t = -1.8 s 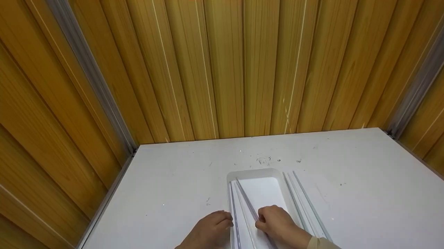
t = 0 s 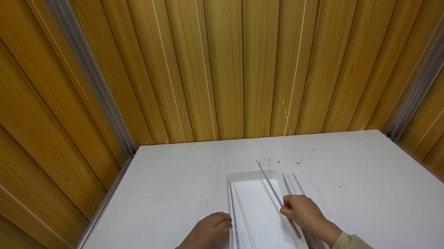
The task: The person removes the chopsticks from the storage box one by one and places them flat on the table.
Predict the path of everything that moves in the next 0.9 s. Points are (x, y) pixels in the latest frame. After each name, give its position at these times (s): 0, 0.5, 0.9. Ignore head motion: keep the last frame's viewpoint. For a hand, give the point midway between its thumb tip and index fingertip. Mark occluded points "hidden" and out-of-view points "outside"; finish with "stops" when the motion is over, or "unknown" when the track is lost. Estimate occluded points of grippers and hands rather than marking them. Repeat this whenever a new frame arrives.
purple chopstick: (279, 201) (287, 200) (295, 201)
right hand: (289, 214) (298, 214) (303, 215)

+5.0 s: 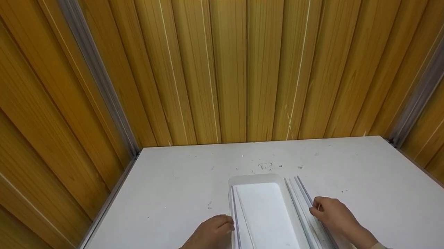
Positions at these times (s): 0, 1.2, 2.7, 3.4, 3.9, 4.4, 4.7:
right hand: (316, 215) (281, 220) (256, 236) stops

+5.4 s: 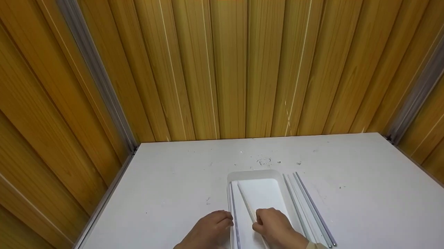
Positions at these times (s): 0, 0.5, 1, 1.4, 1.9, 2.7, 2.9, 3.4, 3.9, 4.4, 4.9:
pale pink chopstick: (253, 216) (261, 213) (271, 207) (276, 205) (282, 205) (292, 205) (294, 205) (301, 207) (307, 207) (313, 208) (320, 207)
left hand: (238, 239) (237, 237) (236, 235) (237, 235) (238, 236) (233, 228) (233, 229) (235, 232) (233, 228) (234, 233) (232, 227)
right hand: (262, 230) (270, 226) (281, 221) (286, 219) (290, 218) (300, 218) (302, 218) (308, 218) (315, 219) (321, 220) (328, 219)

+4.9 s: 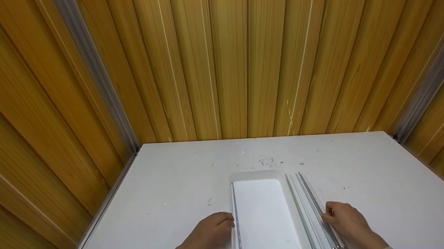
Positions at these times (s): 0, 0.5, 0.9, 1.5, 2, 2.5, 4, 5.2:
left hand: (233, 228) (233, 230) (233, 232) (235, 233) (233, 229) (234, 232) (234, 232) (241, 243)
right hand: (331, 221) (334, 222) (335, 222) (335, 223) (335, 223) (334, 221) (303, 216) (266, 221)

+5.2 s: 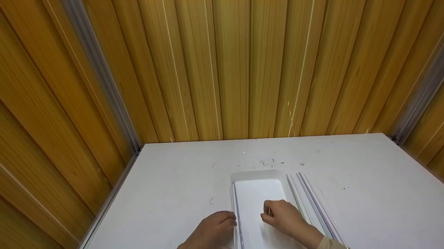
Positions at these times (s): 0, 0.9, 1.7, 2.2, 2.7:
right hand: (268, 219) (253, 230) (242, 234) (243, 234) (246, 235)

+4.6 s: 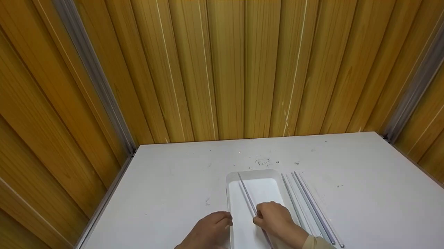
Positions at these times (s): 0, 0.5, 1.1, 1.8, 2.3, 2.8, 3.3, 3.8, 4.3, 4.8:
purple chopstick: (255, 210) (263, 208) (269, 206) (278, 205) (285, 203) (290, 202) (296, 203) (301, 204) (310, 204) (322, 204)
left hand: (238, 239) (238, 240) (238, 239) (238, 240) (237, 237) (233, 229) stops
right hand: (263, 223) (273, 220) (279, 219) (287, 216) (294, 214) (300, 214) (304, 214) (310, 215) (318, 215) (330, 215)

